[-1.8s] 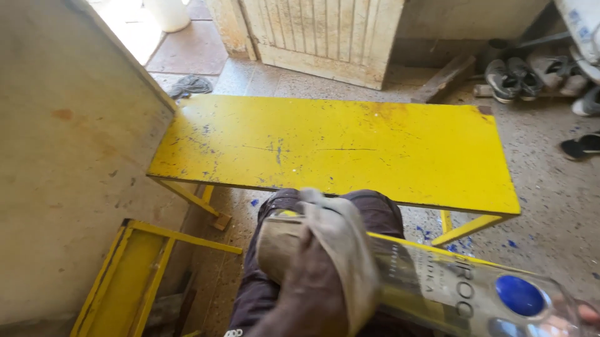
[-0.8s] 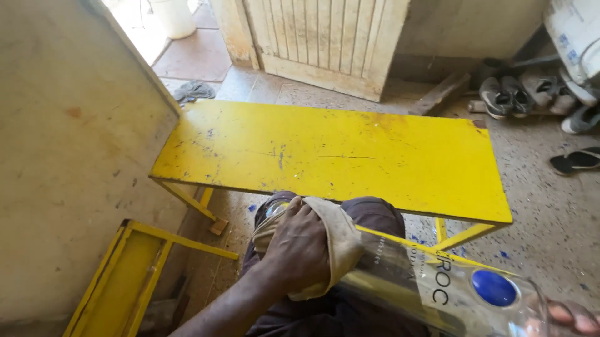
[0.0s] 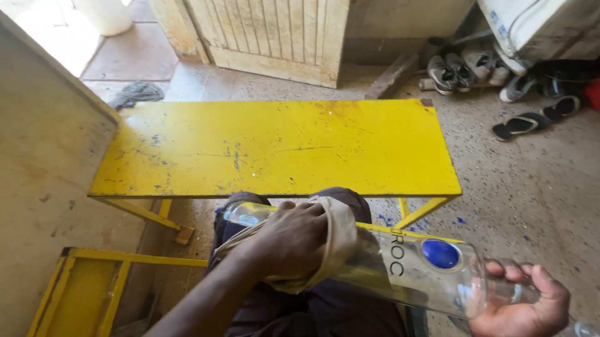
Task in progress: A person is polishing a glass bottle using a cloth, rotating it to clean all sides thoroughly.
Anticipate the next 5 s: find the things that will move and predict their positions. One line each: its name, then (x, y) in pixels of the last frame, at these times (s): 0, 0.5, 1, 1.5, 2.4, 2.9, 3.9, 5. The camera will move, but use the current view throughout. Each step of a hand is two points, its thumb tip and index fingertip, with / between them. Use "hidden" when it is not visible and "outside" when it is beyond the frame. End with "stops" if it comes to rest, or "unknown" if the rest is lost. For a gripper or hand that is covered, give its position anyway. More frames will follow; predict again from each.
clear glass Ciroc bottle with blue base: (370, 260) (366, 264) (367, 263) (367, 265) (360, 250) (303, 239) (307, 237) (297, 236)
beige cloth: (328, 243) (314, 259) (326, 267) (327, 266) (88, 211) (339, 279) (319, 279) (306, 287)
left hand: (337, 245)/(332, 228) (339, 239)/(336, 229) (346, 273)/(339, 232) (347, 283)/(338, 233) (232, 244)/(231, 253) (326, 277)/(332, 261) (251, 189)/(238, 196) (253, 202)/(234, 228)
right hand: (541, 274)/(528, 281) (531, 277)/(523, 282) (534, 277)/(524, 283) (537, 283)/(527, 284) (515, 243)/(507, 247) (443, 217)/(436, 220) (357, 253)/(346, 239) (331, 240)/(331, 228)

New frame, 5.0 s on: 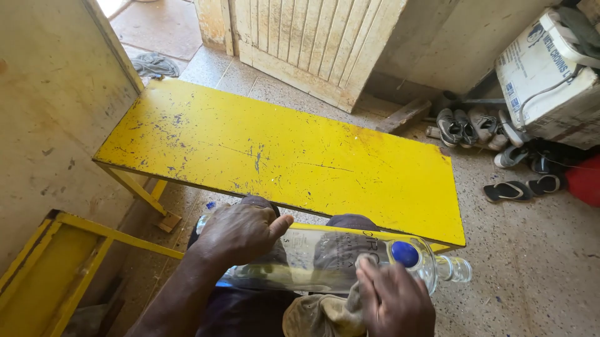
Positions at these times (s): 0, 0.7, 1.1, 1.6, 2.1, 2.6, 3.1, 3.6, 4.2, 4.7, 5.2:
clear glass Ciroc bottle with blue base: (328, 258) (324, 253) (321, 252) (325, 264) (315, 257) (316, 257) (325, 254) (325, 258) (326, 257) (318, 260) (329, 257)
beige cloth: (328, 314) (326, 309) (308, 315) (312, 322) (311, 302) (322, 291) (317, 310) (316, 317) (314, 308) (321, 301) (337, 302)
left hand: (290, 214)/(263, 236) (297, 213)/(254, 235) (290, 218)/(254, 241) (294, 220)/(257, 242) (296, 216)/(263, 234) (301, 213)/(269, 236) (298, 220)/(270, 234) (298, 228)/(274, 232) (294, 225)/(275, 227) (294, 223)/(275, 225) (309, 221)/(282, 231)
right hand: (360, 270)/(362, 258) (346, 240)/(346, 227) (329, 278)/(330, 260) (328, 274)/(327, 258) (318, 227)/(321, 216) (323, 215)/(327, 216) (327, 267)/(331, 253) (334, 282)/(339, 267) (326, 284)/(328, 269) (333, 234)/(334, 241) (347, 228)/(347, 226)

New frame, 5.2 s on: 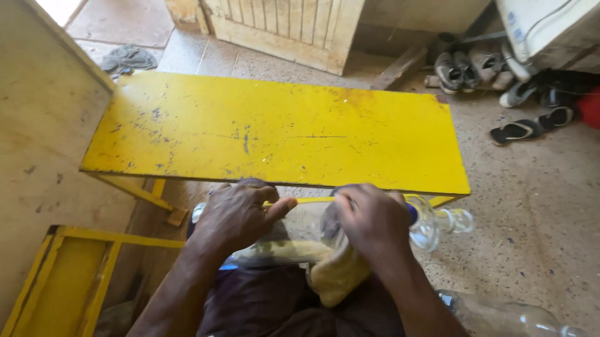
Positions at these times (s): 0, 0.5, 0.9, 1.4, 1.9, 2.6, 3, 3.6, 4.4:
clear glass Ciroc bottle with blue base: (323, 229) (316, 229) (318, 231) (316, 228) (314, 228) (314, 229) (310, 228) (308, 223) (307, 224)
beige cloth: (337, 271) (323, 279) (330, 271) (330, 278) (328, 283) (325, 282) (331, 263) (321, 265) (312, 265)
left hand: (296, 197)/(274, 210) (313, 190)/(299, 209) (316, 192)/(302, 210) (314, 188)/(300, 212) (311, 188)/(299, 210) (313, 190)/(301, 216) (309, 187)/(299, 206) (304, 179)/(290, 208) (298, 182)/(292, 208)
right hand: (339, 198)/(340, 195) (340, 228)/(339, 214) (333, 202)/(333, 197) (344, 232)/(344, 216) (344, 241)/(344, 227) (340, 241)/(342, 229) (323, 193)/(325, 201) (311, 198)/(314, 202) (311, 205)/(319, 207)

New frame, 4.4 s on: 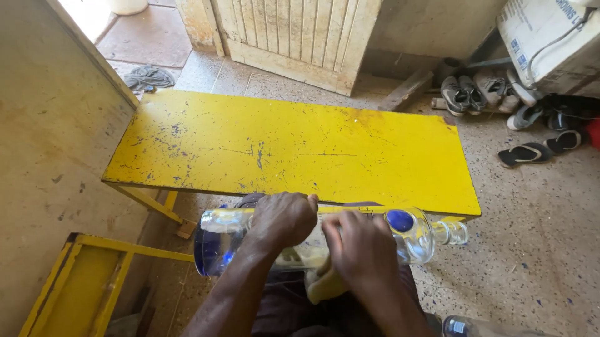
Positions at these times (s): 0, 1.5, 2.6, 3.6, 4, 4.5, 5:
clear glass Ciroc bottle with blue base: (322, 240) (324, 238) (305, 232) (267, 240) (272, 239) stops
beige cloth: (326, 281) (334, 281) (327, 283) (293, 283) (295, 286) stops
left hand: (314, 198)/(306, 223) (316, 195)/(306, 224) (291, 191)/(281, 214) (241, 207)/(237, 220) (249, 207)/(246, 218) (256, 208)/(249, 225) (258, 206)/(251, 227)
right hand: (326, 221)/(333, 223) (341, 223)/(343, 211) (337, 243)/(336, 227) (270, 218)/(271, 216) (269, 215)/(275, 218) (271, 219)/(274, 216) (288, 229)/(291, 222)

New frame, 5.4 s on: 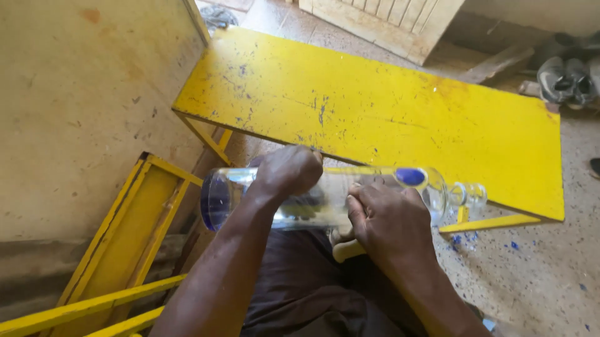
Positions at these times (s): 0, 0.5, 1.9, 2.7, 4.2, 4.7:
beige cloth: (347, 243) (341, 241) (360, 233) (346, 239) (365, 230) (365, 230)
left hand: (321, 158)/(305, 174) (319, 155)/(304, 173) (331, 151)/(315, 178) (324, 156)/(313, 169) (336, 155)/(319, 170) (334, 155)/(320, 174)
right hand: (343, 192)/(350, 192) (338, 200)/(348, 201) (356, 171)/(357, 167) (344, 199)/(350, 199) (361, 170)/(358, 180) (357, 164)/(352, 171)

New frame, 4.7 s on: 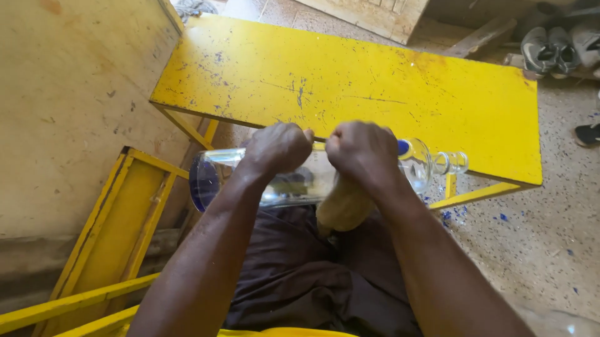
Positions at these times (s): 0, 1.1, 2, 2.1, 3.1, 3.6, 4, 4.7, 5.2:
clear glass Ciroc bottle with blue base: (321, 174) (331, 177) (329, 173) (324, 172) (323, 174) (329, 173) (333, 176) (335, 172) (330, 169)
beige cloth: (344, 206) (373, 200) (373, 192) (363, 191) (369, 202) (371, 203) (392, 168) (378, 197) (372, 196)
left hand: (310, 134)/(298, 155) (359, 193)/(321, 145) (365, 194)/(358, 151) (332, 170)/(313, 145) (262, 161)/(246, 143) (256, 173)/(257, 163) (368, 184)/(362, 166) (329, 177)/(300, 151) (81, 168)/(95, 164)
right hand: (331, 140)/(329, 149) (411, 141)/(409, 125) (402, 135)/(390, 130) (402, 136)/(390, 130) (406, 144)/(395, 135) (406, 144)/(392, 144) (404, 147)/(391, 147) (402, 143)/(388, 146) (406, 142)/(392, 144)

